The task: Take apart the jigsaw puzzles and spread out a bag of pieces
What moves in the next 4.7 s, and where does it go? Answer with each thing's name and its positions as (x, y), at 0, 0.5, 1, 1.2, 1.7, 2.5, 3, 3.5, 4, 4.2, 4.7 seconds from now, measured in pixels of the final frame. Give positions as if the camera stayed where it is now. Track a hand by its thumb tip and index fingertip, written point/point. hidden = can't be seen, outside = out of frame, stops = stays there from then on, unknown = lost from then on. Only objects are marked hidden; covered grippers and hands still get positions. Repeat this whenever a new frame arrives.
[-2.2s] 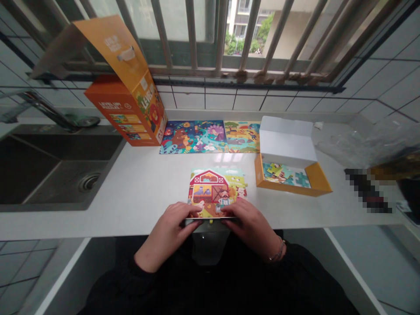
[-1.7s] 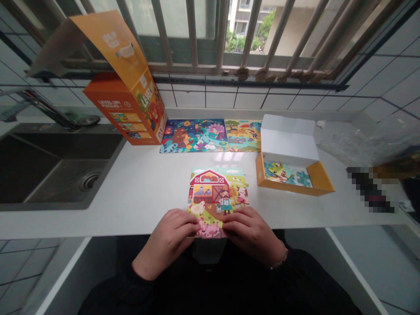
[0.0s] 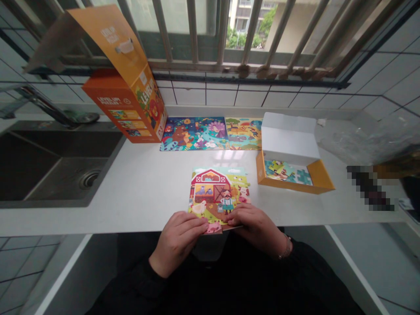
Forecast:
farm jigsaw puzzle with red barn: (219, 198) (219, 197) (218, 197) (217, 196) (218, 196) (218, 195) (218, 195) (218, 195) (218, 193) (217, 193) (209, 193)
teal-backed corner puzzle piece: hidden (239, 215) (301, 173) (307, 177) hidden hidden hidden hidden hidden hidden hidden
teal-backed pink puzzle piece: hidden hidden hidden hidden hidden (214, 225) (298, 174) hidden hidden hidden hidden
teal-backed puzzle piece: hidden hidden hidden hidden hidden (195, 228) (182, 214) (207, 232) (294, 171) (291, 175) hidden
left hand: (201, 232)/(210, 229) (200, 233)/(209, 229) (199, 231)/(208, 226) (199, 231)/(208, 226) (197, 231)/(205, 227) (197, 228)/(202, 227) (186, 214)/(188, 209) (202, 233)/(208, 230) (213, 227)/(223, 216) (214, 226)/(223, 215) (230, 209)/(232, 192)
right hand: (230, 227)/(231, 229) (236, 219)/(236, 215) (295, 177)/(306, 166) (301, 173)/(311, 158) (217, 232)/(213, 229) (219, 231)/(217, 230) (302, 179)/(304, 181) (224, 231)/(214, 220) (294, 178)/(296, 170) (289, 182)/(295, 171) (245, 195)/(244, 183)

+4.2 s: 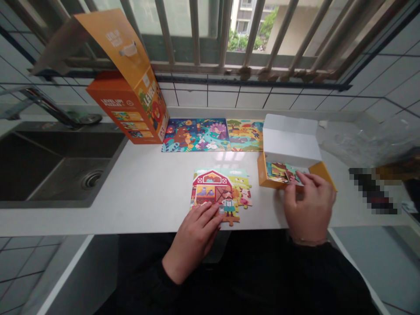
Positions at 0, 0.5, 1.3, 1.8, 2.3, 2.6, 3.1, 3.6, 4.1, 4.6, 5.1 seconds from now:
farm jigsaw puzzle with red barn: (219, 194) (210, 194) (208, 192) (207, 192) (206, 192) (206, 193) (204, 193) stops
yellow-green puzzle pieces: hidden (239, 194) (230, 184) (228, 182) (228, 183) (229, 184) (232, 179) (275, 165) (285, 168) hidden hidden
left hand: (216, 227)/(225, 217) (232, 211)/(234, 193) (229, 209)/(232, 190) (229, 209)/(229, 189) (227, 204)/(227, 186) (223, 202)/(226, 186) (222, 202)/(226, 186) (224, 202)/(228, 191) (221, 200)/(225, 189) (216, 194)/(220, 188) (222, 201)/(228, 194)
right hand: (291, 184)/(297, 173) (247, 196)/(246, 184) (232, 176)/(235, 171) (233, 171)/(231, 174) (235, 171)/(234, 173) (236, 170)/(235, 173) (229, 177)/(231, 173) (265, 169)/(267, 162) (278, 164)/(280, 156) (227, 172)/(231, 160) (226, 163)/(231, 156)

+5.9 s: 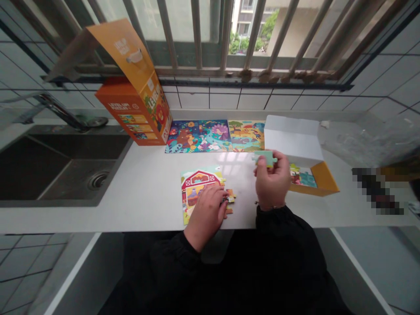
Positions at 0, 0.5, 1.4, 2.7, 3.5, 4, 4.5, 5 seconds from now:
farm jigsaw puzzle with red barn: (203, 193) (205, 194) (202, 194) (210, 198) (213, 188) stops
teal-backed barn puzzle pieces: hidden hidden hidden hidden (197, 201) (202, 206) (209, 210) (203, 199)
left hand: (225, 202)/(230, 197) (228, 206)/(232, 200) (217, 197)/(222, 193) (200, 227)/(208, 217) (203, 204)/(198, 190) (207, 208)/(204, 212) (212, 213)/(216, 211) (207, 198)/(210, 198)
right hand: (262, 157)/(266, 153) (255, 180)/(253, 174) (227, 233)/(219, 227) (224, 225)/(220, 219) (227, 207)/(226, 205) (232, 201)/(231, 200) (232, 209)/(229, 206) (234, 217)/(230, 216)

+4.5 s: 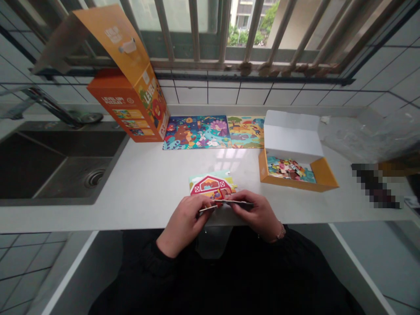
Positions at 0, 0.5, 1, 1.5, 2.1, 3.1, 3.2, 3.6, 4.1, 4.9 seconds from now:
yellow and brown puzzle pieces: (233, 202) (226, 209) (222, 214) (288, 173) (285, 183) (303, 160) (294, 168) hidden hidden hidden
teal-backed barn puzzle pieces: (208, 207) (203, 196) (199, 190) (198, 192) (199, 193) (199, 193) (199, 194) (206, 196) (203, 191) (284, 165)
left hand: (211, 210)/(215, 208) (206, 195)/(210, 195) (202, 186)/(207, 187) (201, 189)/(205, 192) (202, 190)/(207, 193) (203, 190)/(207, 193) (203, 190)/(207, 194) (209, 197)/(213, 195) (204, 193)/(209, 191) (210, 207)/(214, 196)
right hand: (232, 206)/(229, 203) (234, 214)/(230, 213) (236, 223)/(227, 221) (293, 179)/(287, 170) (279, 191)/(277, 185) (296, 161)/(298, 159) (286, 165)/(288, 160) (221, 199)/(220, 197) (293, 165)/(300, 163) (288, 164)/(293, 159)

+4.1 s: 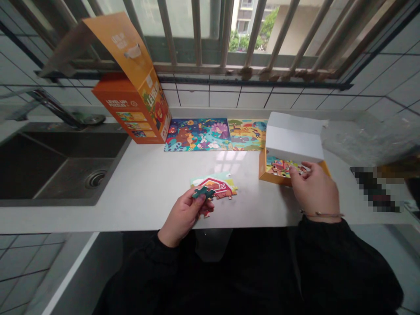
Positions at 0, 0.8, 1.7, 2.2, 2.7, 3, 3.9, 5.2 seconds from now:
farm jigsaw puzzle with red barn: (213, 187) (213, 187) (212, 175) (214, 156) (214, 157) (212, 156) (214, 161) (215, 157)
teal-backed barn puzzle pieces: (204, 192) (284, 168) hidden hidden hidden hidden hidden hidden
left hand: (205, 195)/(210, 193) (211, 209)/(215, 198) (202, 179)/(195, 171) (211, 155)/(208, 153) (212, 156)/(211, 155) (210, 154)/(209, 152) (215, 153)/(219, 157) (213, 154)/(213, 156)
right hand: (293, 168)/(300, 166) (288, 167)/(293, 162) (229, 170)/(231, 163) (225, 149)/(227, 154) (233, 145)/(236, 152) (227, 149)/(226, 154) (221, 151)/(221, 153) (224, 147)/(223, 152)

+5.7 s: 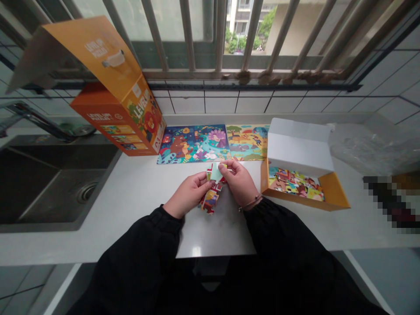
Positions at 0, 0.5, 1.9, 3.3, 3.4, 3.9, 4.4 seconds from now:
farm jigsaw puzzle with red barn: (213, 184) (207, 178) (213, 175) (207, 173) (208, 177) (216, 175) (290, 177)
left hand: (218, 183)/(221, 178) (202, 168)/(198, 164) (214, 175)/(212, 169) (201, 166)/(201, 165) (203, 167)/(207, 167) (204, 165)/(210, 165) (201, 162)/(208, 170)
right hand: (218, 166)/(220, 167) (212, 172)/(215, 171) (210, 172)/(217, 168) (212, 169)/(218, 166) (209, 173)/(215, 170) (208, 178)/(209, 168) (285, 181)/(295, 166)

